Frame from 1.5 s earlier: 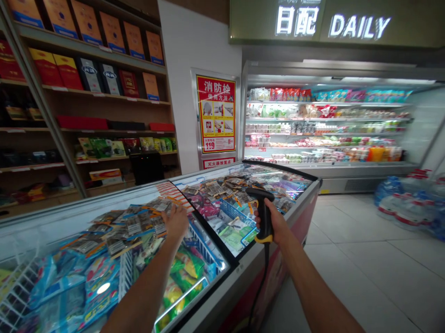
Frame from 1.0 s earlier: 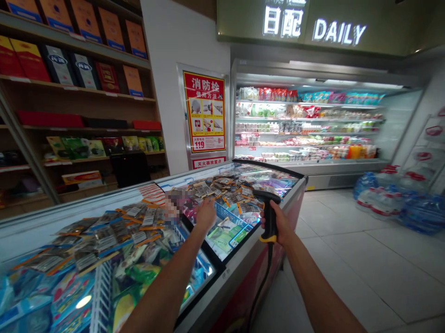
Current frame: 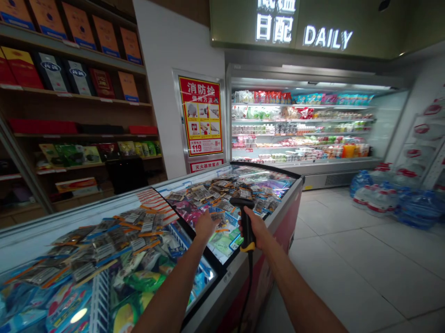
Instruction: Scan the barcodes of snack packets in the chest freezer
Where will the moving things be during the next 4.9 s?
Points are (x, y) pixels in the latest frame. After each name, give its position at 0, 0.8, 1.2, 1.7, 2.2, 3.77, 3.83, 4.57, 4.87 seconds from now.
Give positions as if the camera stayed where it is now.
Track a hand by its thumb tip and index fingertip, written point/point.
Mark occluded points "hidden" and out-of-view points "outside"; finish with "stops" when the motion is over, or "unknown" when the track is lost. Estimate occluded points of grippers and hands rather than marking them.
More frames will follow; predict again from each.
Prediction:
black and yellow barcode scanner: (246, 222) (239, 223) (237, 221) (237, 220) (243, 219) (256, 219) (255, 219) (246, 219) (241, 221)
clear orange-edged snack packet: (216, 216) (205, 208) (198, 208) (147, 222) (134, 221) (139, 222) stops
clear orange-edged snack packet: hidden hidden hidden hidden hidden hidden (217, 216) (207, 208) (204, 203)
left hand: (219, 219)/(210, 213) (205, 214)/(204, 209) (197, 213)/(196, 209) (167, 221)/(166, 211) (153, 223)/(160, 217) (228, 217)/(228, 214) (221, 215)/(222, 216) (210, 212)/(205, 210) (206, 209)/(200, 207)
right hand: (244, 207)/(241, 215) (237, 205)/(229, 214) (236, 204)/(229, 213) (235, 205)/(230, 214) (242, 205)/(237, 212) (255, 204)/(250, 211) (254, 204)/(249, 211) (246, 204)/(239, 212) (241, 203)/(234, 212)

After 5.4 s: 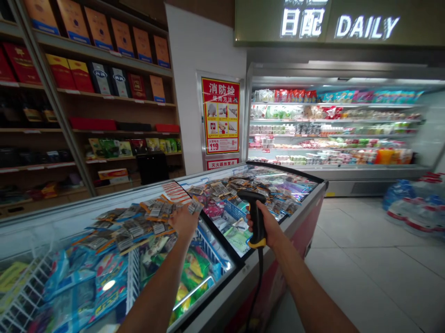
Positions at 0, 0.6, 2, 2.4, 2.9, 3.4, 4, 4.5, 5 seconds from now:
black and yellow barcode scanner: (256, 217) (256, 217) (252, 204) (251, 215) (253, 214) (253, 214) (254, 212) (260, 210) (257, 212)
clear orange-edged snack packet: (192, 207) (171, 209) hidden hidden hidden hidden hidden hidden hidden
clear orange-edged snack packet: hidden hidden hidden (211, 190) (196, 200) (191, 209) (167, 208) hidden hidden
right hand: (256, 201)/(250, 210) (255, 202)/(248, 208) (252, 190)/(246, 196) (249, 199)/(242, 207) (251, 198)/(246, 207) (251, 199)/(245, 205) (253, 197)/(247, 204) (259, 198)/(254, 203) (256, 199)/(251, 205)

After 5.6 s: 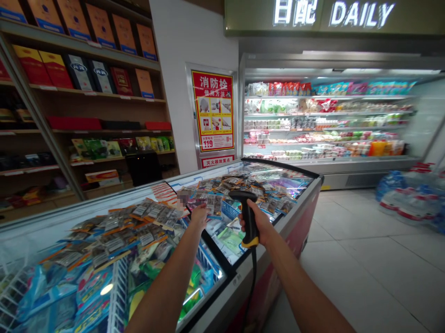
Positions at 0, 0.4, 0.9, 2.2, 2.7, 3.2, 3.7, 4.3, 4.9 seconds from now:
black and yellow barcode scanner: (248, 216) (246, 216) (243, 217) (270, 212) (272, 214) (267, 216) (258, 219) (250, 218) (248, 216)
clear orange-edged snack packet: (213, 204) (210, 205) (192, 209) hidden hidden hidden hidden hidden hidden
clear orange-edged snack packet: hidden hidden hidden hidden (213, 202) (219, 208) (218, 204) (195, 212) (173, 215)
left hand: (210, 211)/(210, 204) (205, 210)/(205, 203) (182, 214)/(183, 208) (235, 213)/(236, 206) (216, 208)/(213, 207) (220, 212)/(213, 206) (216, 213)/(215, 207) (192, 217)/(192, 211) (186, 221)/(188, 214)
right hand: (247, 200)/(241, 208) (246, 199)/(239, 208) (242, 200)/(236, 209) (268, 198)/(263, 205) (271, 200)/(265, 206) (266, 200)/(261, 208) (256, 202)/(249, 211) (249, 201)/(243, 210) (247, 200)/(240, 208)

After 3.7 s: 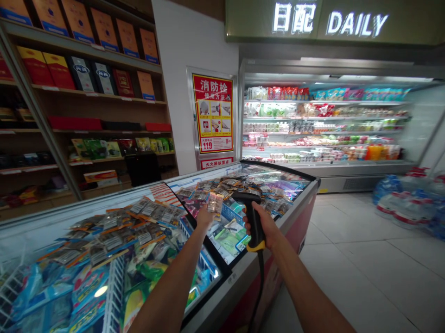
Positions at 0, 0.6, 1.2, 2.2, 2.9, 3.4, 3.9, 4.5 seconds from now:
black and yellow barcode scanner: (253, 219) (246, 218) (244, 216) (256, 213) (252, 211) (245, 212) (245, 213) (241, 213)
clear orange-edged snack packet: (216, 205) (193, 212) (171, 215) hidden hidden hidden hidden hidden
clear orange-edged snack packet: hidden hidden hidden (200, 196) (194, 200) (211, 201) (210, 203) (202, 205)
left hand: (214, 213)/(212, 208) (189, 218)/(189, 212) (183, 221)/(185, 214) (210, 205)/(209, 198) (205, 206)/(200, 204) (207, 209)/(207, 205) (205, 212)/(207, 206) (195, 214)/(198, 209)
right hand: (252, 203)/(245, 211) (245, 202)/(239, 211) (243, 201)/(236, 208) (255, 199)/(249, 205) (252, 199)/(248, 205) (244, 198)/(239, 205) (243, 197)/(237, 205) (240, 196)/(234, 205)

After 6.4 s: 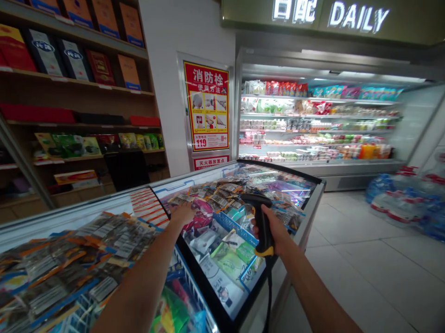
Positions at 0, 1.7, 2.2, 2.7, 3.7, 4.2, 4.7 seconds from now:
black and yellow barcode scanner: (262, 222) (261, 253) (258, 248) (251, 245) (306, 233) (291, 239) (277, 257)
clear orange-edged snack packet: hidden hidden hidden hidden (255, 201) (240, 207) hidden
right hand: (261, 205)/(254, 212) (255, 224)/(247, 238) (253, 222)/(247, 236) (246, 221)/(239, 234) (303, 211)/(297, 222) (291, 212)/(281, 224) (276, 225)/(264, 237)

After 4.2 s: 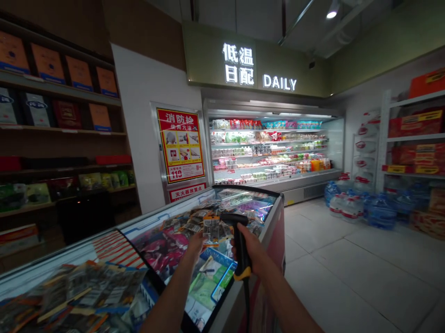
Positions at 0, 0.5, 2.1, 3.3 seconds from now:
black and yellow barcode scanner: (240, 243) (227, 257) (253, 239) (253, 243)
right hand: (238, 223)/(233, 233) (225, 233)/(218, 245) (251, 223)/(247, 231) (251, 225)/(247, 233)

